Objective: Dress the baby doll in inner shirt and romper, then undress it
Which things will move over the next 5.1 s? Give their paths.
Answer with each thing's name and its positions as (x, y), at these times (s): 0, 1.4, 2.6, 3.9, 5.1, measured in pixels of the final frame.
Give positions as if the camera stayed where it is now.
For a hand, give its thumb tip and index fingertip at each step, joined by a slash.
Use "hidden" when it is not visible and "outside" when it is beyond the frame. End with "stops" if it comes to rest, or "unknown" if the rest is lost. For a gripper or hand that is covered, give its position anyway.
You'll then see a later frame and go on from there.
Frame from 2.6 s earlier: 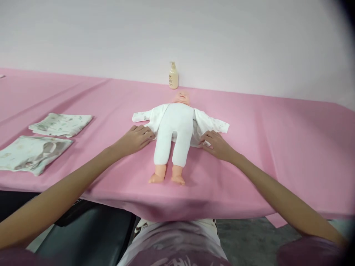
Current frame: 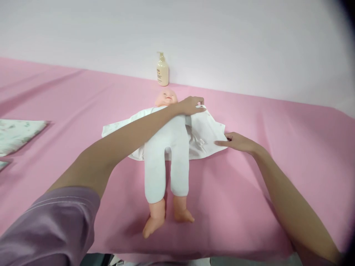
white baby inner shirt: (203, 134) (197, 133) (193, 136) (195, 134) (197, 133)
left hand: (204, 110)/(202, 109) (189, 110)/(190, 114) (128, 144)/(133, 132) (106, 123)/(111, 117) (131, 135)/(122, 132)
right hand: (213, 144)/(221, 146) (200, 147)/(205, 145) (180, 160)/(182, 158) (206, 139)/(211, 122) (211, 143)/(218, 142)

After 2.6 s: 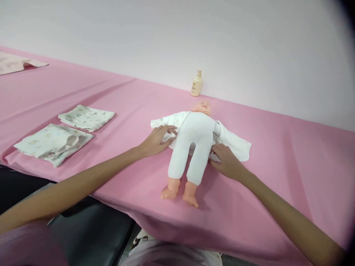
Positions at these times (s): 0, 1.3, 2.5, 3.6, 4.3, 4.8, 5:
left hand: (171, 136)/(175, 128) (154, 119)/(156, 115) (170, 131)/(162, 127) (181, 109)/(178, 114) (183, 110)/(181, 113) unknown
right hand: (210, 158)/(211, 156) (232, 145)/(238, 130) (236, 149)/(243, 149) (228, 126)/(229, 131) (220, 121)/(215, 123) (243, 139)/(242, 140) (241, 139)/(246, 145)

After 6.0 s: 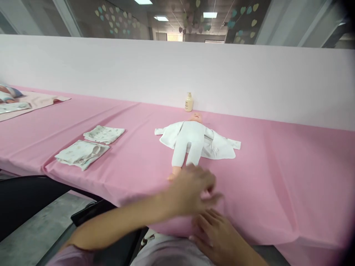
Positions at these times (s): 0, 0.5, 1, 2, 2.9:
left hand: (217, 188)/(207, 189) (184, 174)/(178, 165) (179, 181)/(177, 176) (180, 236)/(181, 235) (169, 238)/(170, 238)
right hand: (202, 187)/(205, 182) (196, 184)/(198, 179) (202, 184)/(205, 183) (208, 233)/(210, 246) (230, 244)/(230, 254)

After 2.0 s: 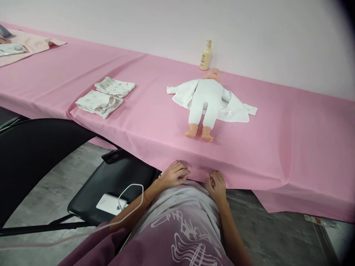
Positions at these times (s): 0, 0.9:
left hand: (187, 175)/(188, 174) (178, 176)/(178, 177)
right hand: (209, 175)/(209, 183) (224, 184)/(222, 190)

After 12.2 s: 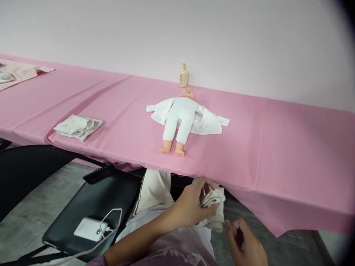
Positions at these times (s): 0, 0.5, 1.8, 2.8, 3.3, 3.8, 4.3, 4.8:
patterned baby pants: (214, 205) (176, 208) (161, 186) (167, 194) (166, 203) (170, 237) (167, 247) (170, 262)
left hand: (219, 211)/(213, 192) (176, 206)/(178, 206) (153, 194)/(163, 168) (167, 192)/(163, 181) (148, 200)/(134, 195) (153, 220)/(147, 204) (148, 222)/(146, 206) outside/(142, 246)
right hand: (224, 223)/(236, 241) (161, 235)/(171, 197) (164, 196)/(171, 179) (170, 195)/(171, 181) (192, 206)/(209, 205) (192, 249)/(196, 249) outside outside

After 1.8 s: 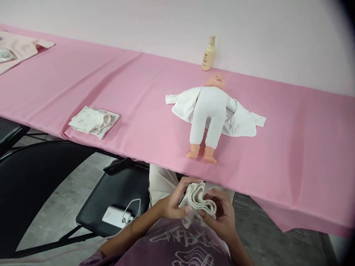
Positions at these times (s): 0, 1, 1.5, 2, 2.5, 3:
patterned baby pants: (198, 202) (207, 214) (219, 239) outside outside outside
left hand: (192, 214)/(199, 182) (209, 214)/(201, 198) (195, 232)/(182, 228) outside/(206, 251) outside/(203, 252) outside
right hand: (199, 210)/(208, 195) (207, 212)/(208, 195) (251, 245)/(276, 250) outside outside outside

